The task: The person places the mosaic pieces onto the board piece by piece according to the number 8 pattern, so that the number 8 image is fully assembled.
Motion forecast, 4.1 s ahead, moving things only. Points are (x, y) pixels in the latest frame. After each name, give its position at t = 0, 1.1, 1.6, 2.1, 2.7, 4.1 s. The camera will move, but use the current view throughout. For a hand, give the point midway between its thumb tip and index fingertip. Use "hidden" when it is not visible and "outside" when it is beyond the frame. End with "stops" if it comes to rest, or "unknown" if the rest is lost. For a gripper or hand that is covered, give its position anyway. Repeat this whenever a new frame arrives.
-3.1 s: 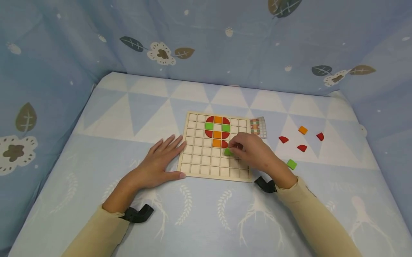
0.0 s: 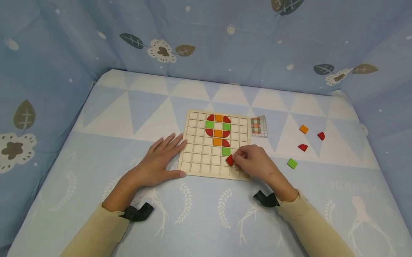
green square tile: (292, 163) (292, 163) (292, 164) (292, 165) (271, 160) (261, 159)
right hand: (233, 161) (241, 159) (287, 160) (293, 168) (272, 159) unknown

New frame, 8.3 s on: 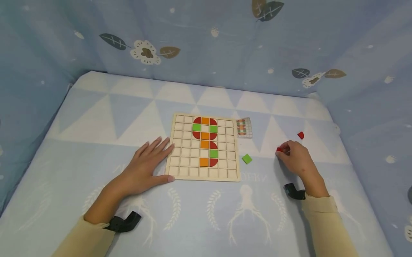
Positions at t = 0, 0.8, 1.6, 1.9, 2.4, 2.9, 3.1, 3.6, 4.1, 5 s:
red quarter-circle tile: (280, 150) (272, 152) (206, 141) (196, 141) (195, 147) stops
right hand: (277, 152) (273, 152) (206, 139) (194, 139) (193, 145) (192, 147) (193, 147) (193, 149) (200, 162) (246, 162)

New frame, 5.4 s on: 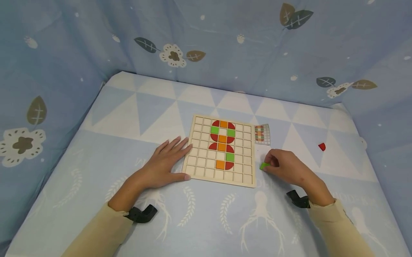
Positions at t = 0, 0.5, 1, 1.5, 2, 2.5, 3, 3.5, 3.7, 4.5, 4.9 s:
green square tile: (263, 166) (233, 153) (211, 153) stops
red quarter-circle tile: (322, 146) (322, 146) (322, 146) (322, 146) (322, 146) (322, 146) (322, 146) (323, 146) (318, 147) (257, 147) (223, 158)
right hand: (264, 167) (235, 152) (211, 152) (212, 153) (238, 148) (299, 137) (324, 147) (319, 150) (311, 150) (250, 147) (224, 166)

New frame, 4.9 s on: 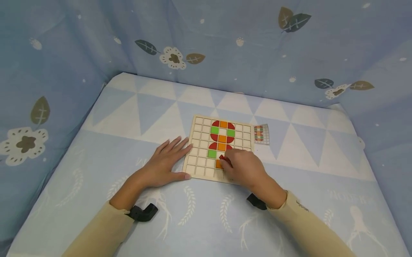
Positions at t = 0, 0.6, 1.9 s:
red quarter-circle tile: (223, 158) (206, 164) (212, 162)
right hand: (223, 165) (207, 168) (213, 162)

